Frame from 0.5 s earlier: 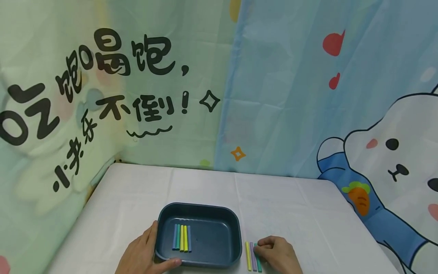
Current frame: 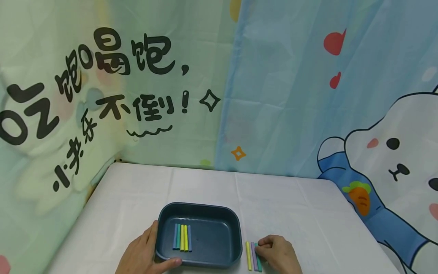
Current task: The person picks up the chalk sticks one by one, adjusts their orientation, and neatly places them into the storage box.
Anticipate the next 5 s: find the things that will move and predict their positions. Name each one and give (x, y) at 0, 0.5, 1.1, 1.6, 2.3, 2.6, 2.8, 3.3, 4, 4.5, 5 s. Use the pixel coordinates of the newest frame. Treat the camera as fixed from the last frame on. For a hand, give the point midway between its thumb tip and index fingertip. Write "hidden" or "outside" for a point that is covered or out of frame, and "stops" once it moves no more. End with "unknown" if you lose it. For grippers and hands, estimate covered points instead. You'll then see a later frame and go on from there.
green chalk stick: (259, 257) (259, 257) (259, 254) (259, 246) (255, 240) (251, 237) (246, 235) (238, 230) (226, 227) (214, 224) (206, 226)
right hand: (268, 240) (269, 241) (270, 238) (270, 231) (266, 224) (262, 220) (258, 219) (251, 214) (241, 212) (230, 208) (222, 211)

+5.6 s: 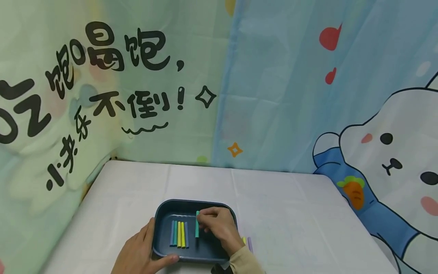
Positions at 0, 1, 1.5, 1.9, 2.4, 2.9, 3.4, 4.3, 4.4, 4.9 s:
green chalk stick: (197, 225) (194, 226) (194, 225) (194, 226) (191, 228) (191, 230) stops
right hand: (214, 210) (211, 212) (210, 212) (210, 213) (208, 215) (208, 218) (207, 220) (207, 219) (207, 219) (210, 217)

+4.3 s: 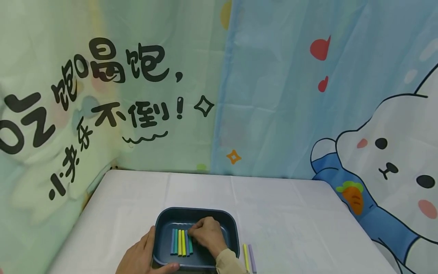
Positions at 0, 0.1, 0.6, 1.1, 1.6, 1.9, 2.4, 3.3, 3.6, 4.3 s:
right hand: (206, 226) (206, 225) (209, 223) (217, 217) (227, 213) (233, 212) (248, 214) (263, 230) (264, 240) (263, 243)

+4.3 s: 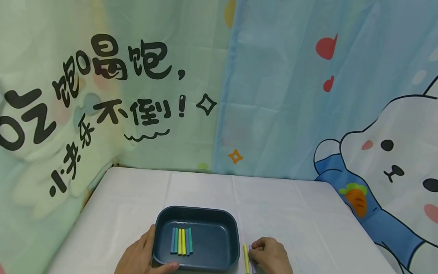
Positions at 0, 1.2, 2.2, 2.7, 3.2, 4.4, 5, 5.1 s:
purple chalk stick: (253, 260) (242, 239) (210, 230) (203, 231) (197, 233) (194, 237) stops
right hand: (264, 244) (254, 222) (226, 215) (218, 216) (213, 218) (211, 223) stops

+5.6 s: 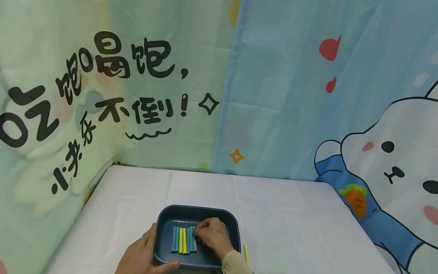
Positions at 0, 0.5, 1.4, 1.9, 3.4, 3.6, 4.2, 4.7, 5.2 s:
yellow chalk stick: (247, 257) (247, 257) (247, 257) (247, 257) (247, 257) (248, 259) (247, 259) (248, 255) (242, 240)
right hand: (211, 225) (213, 222) (227, 214) (240, 209) (262, 235) (262, 239) (259, 244) (259, 239) (254, 222)

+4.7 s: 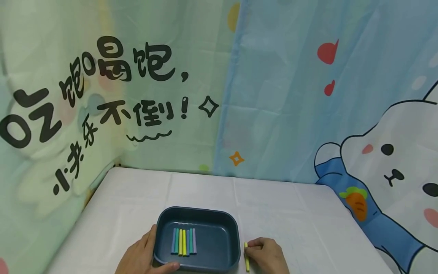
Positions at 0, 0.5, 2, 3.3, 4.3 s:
yellow chalk stick: (247, 256) (241, 242) (209, 230) (198, 239) (198, 240)
right hand: (259, 242) (254, 224) (224, 216) (215, 226) (215, 208)

